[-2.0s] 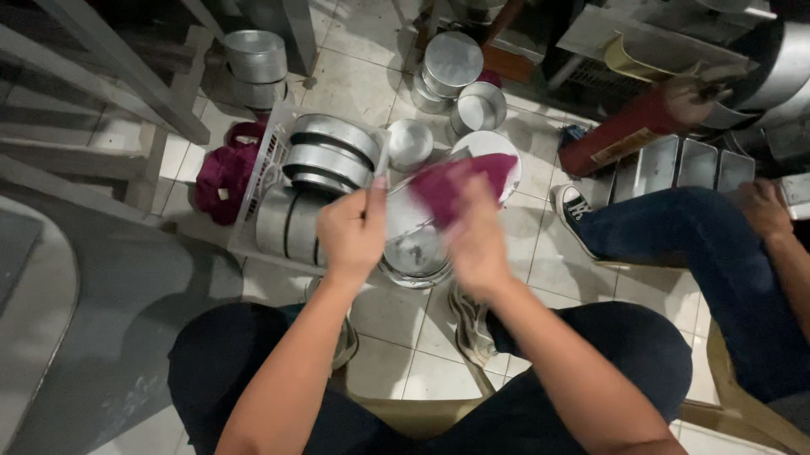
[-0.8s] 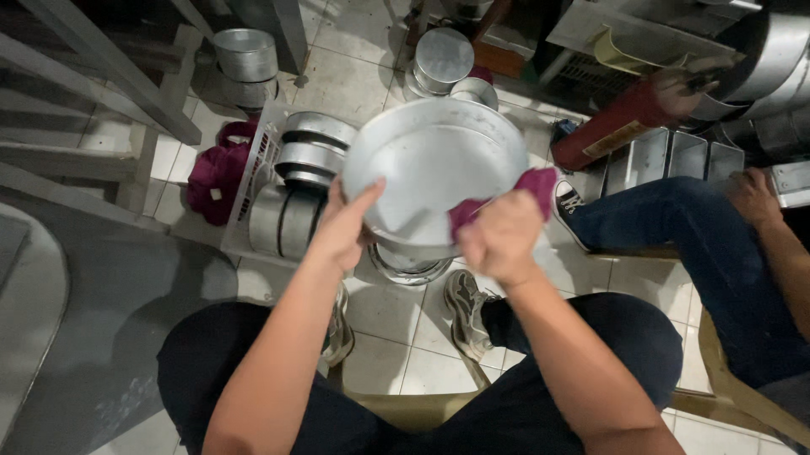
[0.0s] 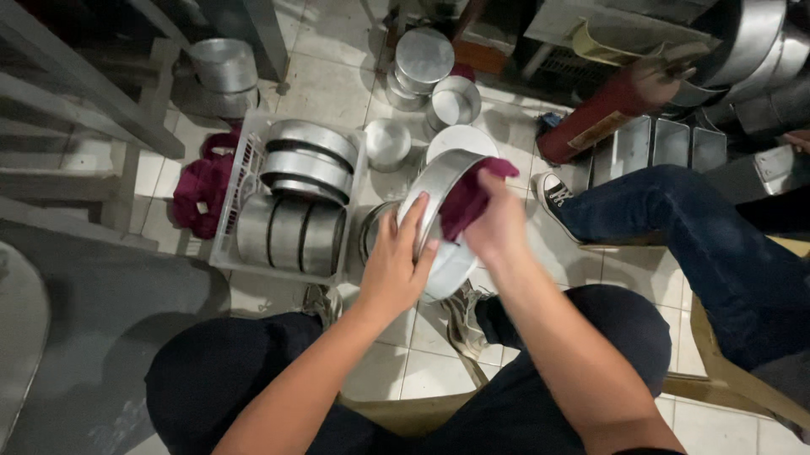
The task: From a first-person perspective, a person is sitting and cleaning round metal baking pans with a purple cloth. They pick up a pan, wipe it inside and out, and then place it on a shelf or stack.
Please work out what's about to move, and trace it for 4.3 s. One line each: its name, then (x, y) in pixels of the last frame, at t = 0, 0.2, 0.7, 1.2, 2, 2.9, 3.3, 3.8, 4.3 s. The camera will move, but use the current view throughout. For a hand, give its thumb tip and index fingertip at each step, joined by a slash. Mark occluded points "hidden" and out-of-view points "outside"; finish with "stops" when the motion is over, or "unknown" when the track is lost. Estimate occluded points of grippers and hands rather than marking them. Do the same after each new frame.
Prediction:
large round metal baking pan: (443, 222) (431, 186) (411, 196) (415, 190) (400, 201) (406, 232) (379, 198) (412, 238) (392, 209)
purple cloth: (471, 196) (399, 239) (431, 208) (399, 208) (414, 156) (415, 178) (406, 247) (461, 156) (444, 194)
left hand: (433, 237)/(422, 191) (386, 209)/(377, 168) (358, 194)/(352, 152) (343, 188)/(334, 151) (336, 187)/(333, 152) (367, 196)/(361, 165) (352, 189)/(332, 151) (370, 189)/(362, 166) (351, 186)/(342, 149)
right hand: (472, 165)/(469, 171) (393, 247)/(386, 247) (445, 198)/(443, 177) (409, 238)/(381, 213) (417, 207)/(418, 166) (437, 203)/(425, 178) (405, 236)/(392, 233) (452, 182)/(443, 180) (442, 218)/(440, 216)

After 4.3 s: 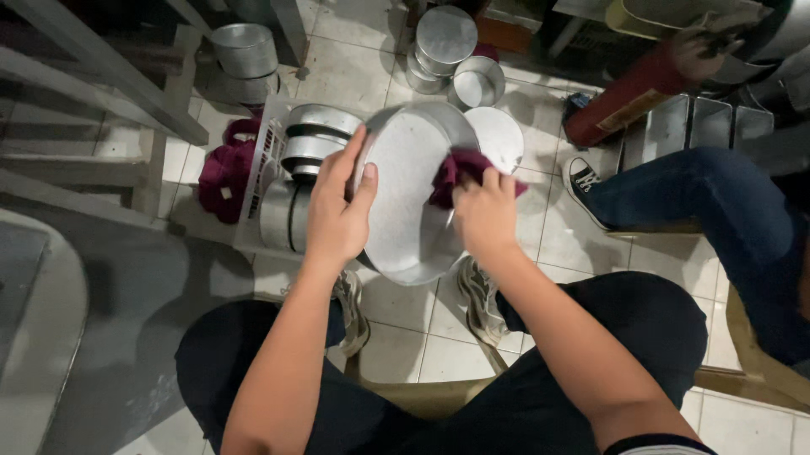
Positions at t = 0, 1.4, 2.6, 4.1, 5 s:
large round metal baking pan: (413, 192) (457, 175) (395, 146) (419, 171) (417, 154)
purple cloth: (466, 177) (491, 174) (387, 224) (446, 163) (399, 200)
left hand: (372, 167)/(362, 130) (442, 213)/(442, 170) (350, 157)/(333, 113) (351, 160)/(373, 173) (341, 146)/(376, 160)
right hand: (463, 201)/(461, 200) (496, 140)/(491, 140) (418, 237)/(409, 228) (451, 180)/(433, 153) (397, 235)/(382, 200)

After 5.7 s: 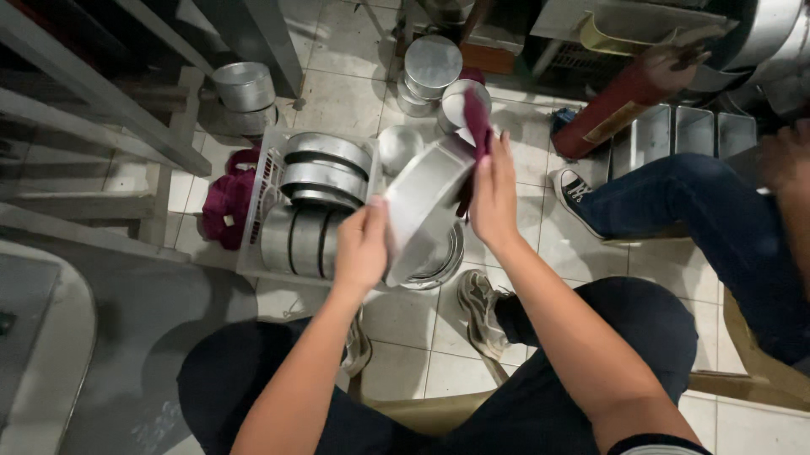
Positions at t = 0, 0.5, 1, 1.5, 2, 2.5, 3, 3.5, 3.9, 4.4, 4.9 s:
large round metal baking pan: (428, 206) (426, 197) (425, 202) (427, 184) (414, 221) (408, 211) (416, 200) (413, 206) (419, 177) (423, 214) (393, 219)
purple cloth: (476, 139) (473, 162) (467, 151) (510, 226) (434, 179) (450, 161) (473, 164) (464, 167) (476, 239) (495, 200) (423, 204)
left hand: (374, 200)/(391, 225) (364, 205)/(370, 239) (367, 211)/(363, 243) (307, 187)/(334, 190) (356, 193)/(358, 237) (334, 192)/(352, 234) (330, 195)/(340, 241) (335, 200)/(344, 246) (291, 177)/(319, 179) (360, 198)/(354, 238) (363, 207)/(354, 251)
right hand: (478, 162)/(483, 130) (486, 151)/(479, 147) (482, 157)/(464, 145) (499, 162)/(480, 169) (455, 187)/(448, 191) (460, 180)/(454, 150) (495, 171)/(481, 153) (488, 169)/(466, 148) (474, 183)/(452, 173) (486, 150)/(475, 181) (446, 199)/(424, 187)

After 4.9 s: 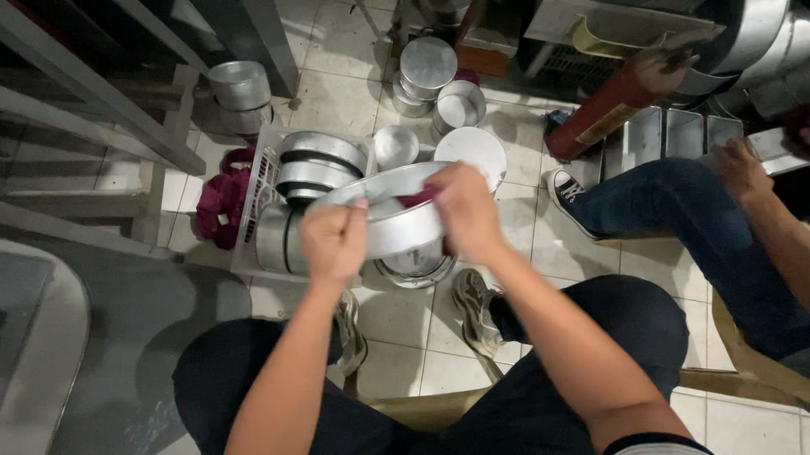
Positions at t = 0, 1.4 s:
large round metal baking pan: (391, 212) (488, 186)
purple cloth: (420, 197) (548, 150)
left hand: (360, 200)/(352, 244) (398, 237)/(392, 242)
right hand: (444, 192)/(422, 180) (563, 180)/(558, 129)

